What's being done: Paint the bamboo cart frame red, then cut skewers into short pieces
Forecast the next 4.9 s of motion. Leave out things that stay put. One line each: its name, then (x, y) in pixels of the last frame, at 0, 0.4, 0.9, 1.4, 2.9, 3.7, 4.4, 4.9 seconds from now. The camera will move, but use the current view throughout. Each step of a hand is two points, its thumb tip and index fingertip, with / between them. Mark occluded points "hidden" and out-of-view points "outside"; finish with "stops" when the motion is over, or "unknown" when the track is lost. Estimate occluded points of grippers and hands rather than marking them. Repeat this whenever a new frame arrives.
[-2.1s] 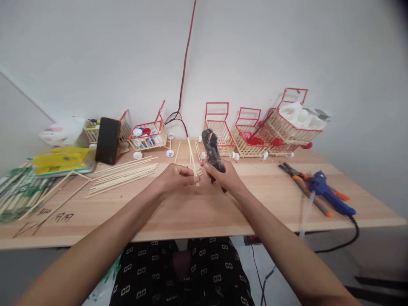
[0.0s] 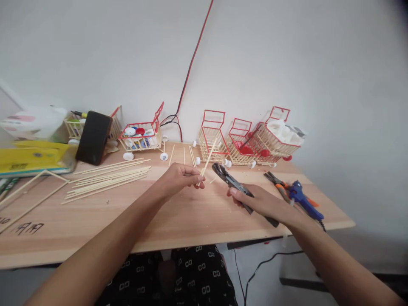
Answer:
black cutting pliers: (236, 186) (224, 189) (224, 190) (221, 194) (232, 156) (243, 151) (230, 152) (206, 164)
bamboo skewer piece: (208, 160) (213, 165) (213, 169) (213, 177) (185, 167) (194, 165) (203, 162) (202, 176)
left hand: (206, 179)/(205, 184) (209, 186)/(208, 190) (208, 188)/(208, 193) (204, 193)/(205, 199) (184, 170)/(183, 178) unknown
right hand: (230, 189)/(234, 200) (219, 192)/(225, 204) (219, 193)/(227, 206) (218, 195)/(231, 212) (236, 155)/(224, 173) (248, 153)/(228, 162) (219, 159)/(212, 154) (208, 171)/(202, 167)

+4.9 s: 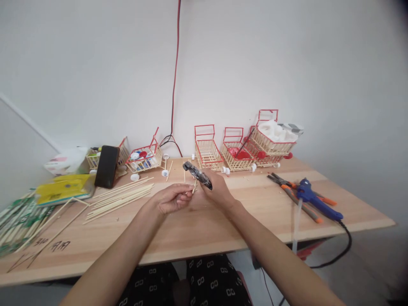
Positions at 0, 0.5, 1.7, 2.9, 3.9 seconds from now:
black cutting pliers: (199, 175) (197, 178) (208, 168) (195, 176) (206, 166)
bamboo skewer piece: (194, 186) (193, 187) (194, 179) (192, 190) (173, 175)
left hand: (194, 190)/(188, 193) (194, 188)/(192, 192) (192, 186)/(191, 188) (195, 190)/(194, 194) (173, 182)/(172, 182)

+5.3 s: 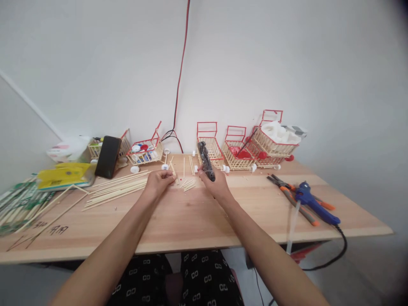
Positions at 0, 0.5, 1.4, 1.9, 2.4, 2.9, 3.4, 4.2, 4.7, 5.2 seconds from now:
black cutting pliers: (207, 162) (200, 168) (205, 173) (204, 176) (204, 177) (221, 189) (223, 203) (222, 202) (220, 201) (219, 198)
bamboo skewer piece: (173, 170) (186, 173) (191, 180) (191, 181) (191, 180) (187, 172) (204, 184) (209, 190) (207, 192) (208, 187)
left hand: (179, 177)/(176, 179) (190, 184)/(187, 184) (196, 179)/(196, 180) (194, 178)/(192, 179) (195, 182)/(195, 183) (188, 183)/(185, 190) (203, 197)/(202, 202) (208, 202)/(206, 206) (207, 202)/(201, 207) (204, 197)/(204, 199)
right hand: (200, 171)/(199, 171) (191, 179)/(192, 179) (194, 184)/(196, 183) (192, 189)/(195, 182) (191, 189)/(196, 183) (213, 188)/(212, 199) (219, 205)/(222, 218) (220, 208)/(233, 224) (218, 205)/(234, 222) (218, 204)/(227, 215)

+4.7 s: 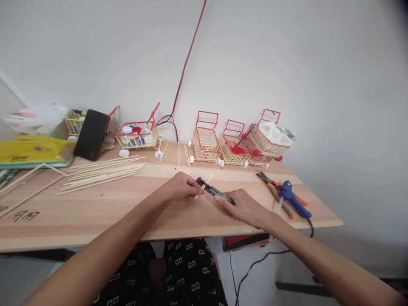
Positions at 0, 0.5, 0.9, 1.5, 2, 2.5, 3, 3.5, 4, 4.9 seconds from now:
black cutting pliers: (217, 193) (217, 190) (218, 190) (222, 191) (220, 191) (218, 191) (218, 193) (225, 191) (228, 185) (231, 187)
bamboo skewer piece: (206, 184) (208, 178) (208, 176) (207, 174) (208, 179) (207, 180) (206, 183) (203, 184) (200, 180) (194, 172)
left hand: (205, 193)/(199, 198) (203, 188)/(202, 190) (203, 186)/(203, 188) (203, 185)/(203, 187) (205, 189)/(204, 192) (205, 190)/(203, 193) (205, 192)/(202, 195) (204, 190)/(201, 193) (199, 186)/(199, 187) (201, 179)/(198, 181)
right hand: (216, 197)/(229, 213) (217, 196)/(222, 207) (216, 194)/(219, 206) (218, 191)/(223, 206) (217, 194)/(224, 209) (216, 195)/(227, 209) (216, 196)/(229, 211) (220, 192)/(227, 206) (223, 182)/(225, 196) (224, 189)/(228, 199)

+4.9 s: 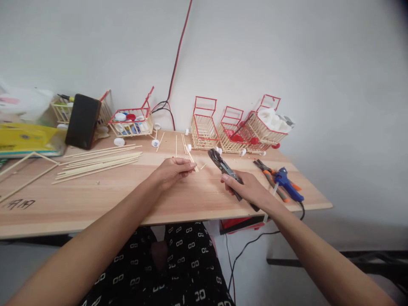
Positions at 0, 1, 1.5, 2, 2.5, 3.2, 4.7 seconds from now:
black cutting pliers: (228, 173) (227, 179) (221, 182) (213, 179) (210, 178) (213, 178) (214, 174)
bamboo skewer piece: (191, 159) (199, 166) (197, 172) (196, 172) (197, 170) stops
left hand: (198, 166)/(195, 168) (198, 179)/(197, 182) (194, 180)/(194, 185) (192, 180)/(195, 184) (191, 178)/(191, 184) (193, 177)/(194, 184) (197, 171)/(197, 179)
right hand: (221, 175)/(225, 185) (223, 183)/(231, 193) (215, 183)/(228, 196) (207, 180)/(223, 193) (203, 180)/(221, 192) (206, 178)/(224, 193) (210, 175)/(224, 191)

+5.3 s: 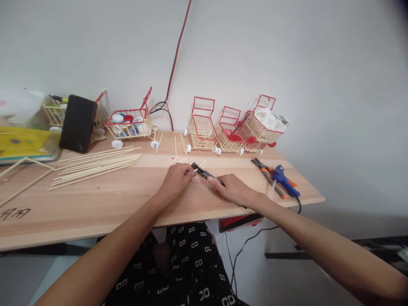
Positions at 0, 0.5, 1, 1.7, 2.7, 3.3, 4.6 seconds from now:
black cutting pliers: (210, 177) (207, 177) (208, 177) (210, 179) (208, 175) (218, 158) (197, 165)
bamboo skewer piece: (200, 168) (197, 168) (198, 168) (200, 169) (193, 170) (182, 155) (176, 144)
left hand: (194, 174)/(193, 181) (192, 175)/(192, 181) (193, 178)/(191, 184) (196, 178)/(192, 184) (192, 174)/(188, 180) (185, 158)/(182, 163) (180, 146)/(180, 145)
right hand: (208, 178)/(220, 195) (206, 180)/(218, 196) (207, 181)/(218, 196) (209, 181)/(221, 197) (209, 177)/(222, 191) (223, 159)/(221, 178) (199, 155)/(198, 176)

